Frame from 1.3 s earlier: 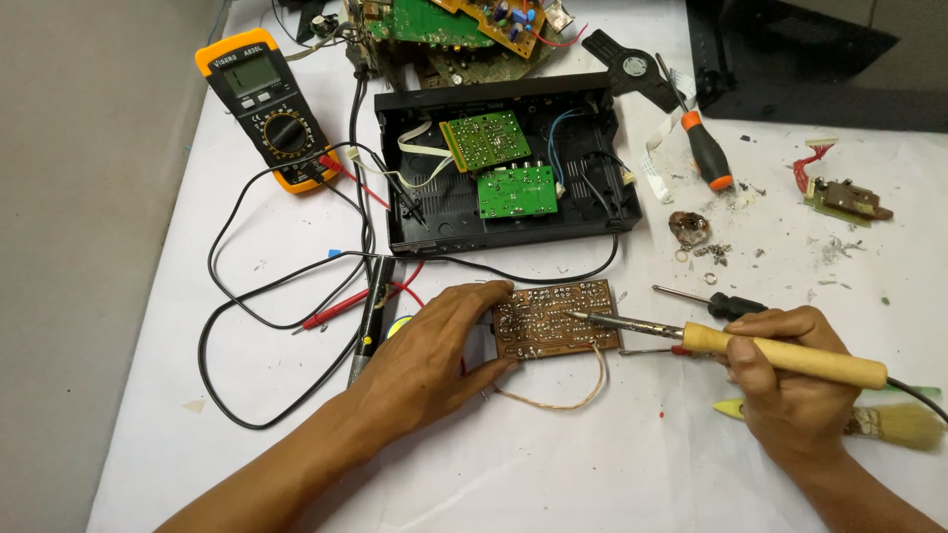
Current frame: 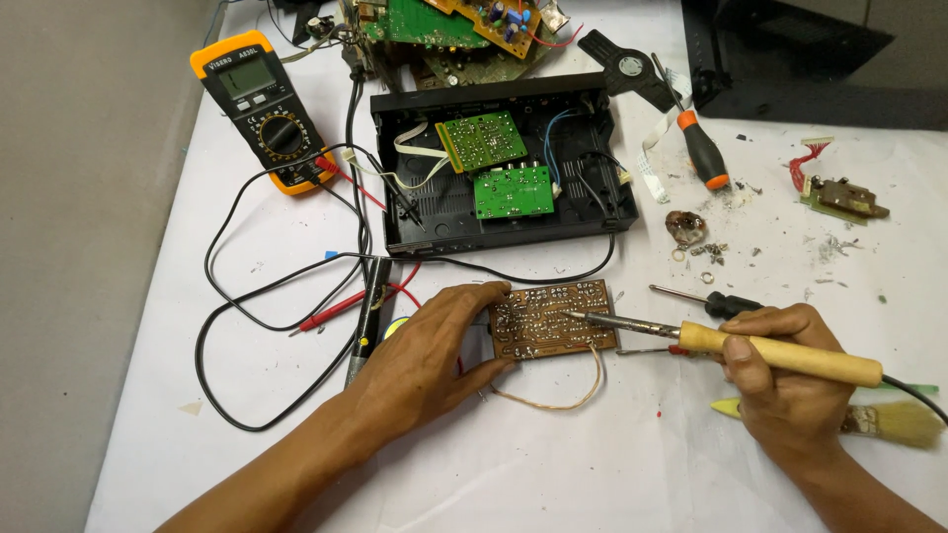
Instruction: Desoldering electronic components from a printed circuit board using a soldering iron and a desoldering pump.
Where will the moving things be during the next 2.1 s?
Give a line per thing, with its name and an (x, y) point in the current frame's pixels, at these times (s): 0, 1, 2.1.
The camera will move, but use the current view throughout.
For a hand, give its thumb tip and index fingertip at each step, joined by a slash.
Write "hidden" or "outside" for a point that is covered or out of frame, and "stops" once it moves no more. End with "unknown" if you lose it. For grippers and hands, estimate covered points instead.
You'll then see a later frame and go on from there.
soldering iron with wooden handle: (721, 343) (720, 357) (708, 401)
right hand: (734, 334)/(741, 335) (731, 348)/(739, 349) (702, 418)/(706, 380)

